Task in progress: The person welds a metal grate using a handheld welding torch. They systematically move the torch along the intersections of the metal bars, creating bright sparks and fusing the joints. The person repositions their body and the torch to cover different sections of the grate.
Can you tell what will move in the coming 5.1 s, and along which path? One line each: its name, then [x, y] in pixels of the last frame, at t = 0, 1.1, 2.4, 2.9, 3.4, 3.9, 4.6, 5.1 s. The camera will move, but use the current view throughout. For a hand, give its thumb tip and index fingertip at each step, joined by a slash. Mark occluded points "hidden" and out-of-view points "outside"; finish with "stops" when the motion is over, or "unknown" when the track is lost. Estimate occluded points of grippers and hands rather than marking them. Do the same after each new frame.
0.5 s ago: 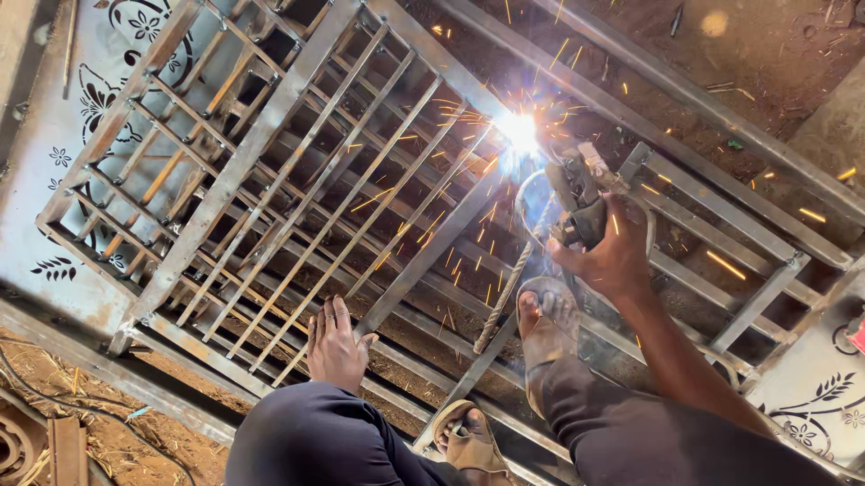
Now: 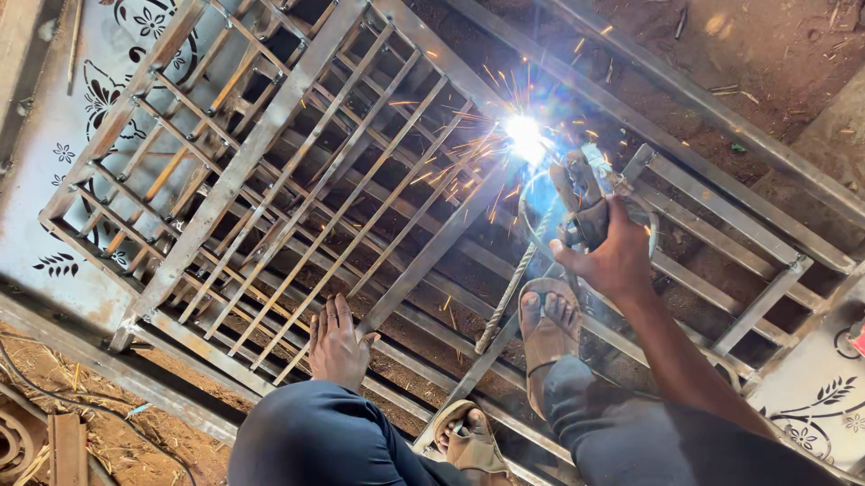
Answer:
handheld welding torch (electrode holder): [581, 200] [620, 188] [538, 189] [541, 182] [543, 178] [545, 174] [515, 138] [519, 137]
left hand: [374, 333]/[332, 293] [369, 343]/[335, 293] [408, 329]/[349, 309] [406, 330]/[350, 310] [406, 330]/[351, 312] [408, 329]/[351, 311] [413, 327]/[357, 309] [413, 324]/[355, 307]
right hand: [554, 245]/[592, 208] [577, 230]/[621, 187] [522, 221]/[551, 195] [521, 219]/[545, 188] [521, 220]/[546, 185] [524, 215]/[549, 179] [500, 186]/[527, 132] [498, 185]/[523, 148]

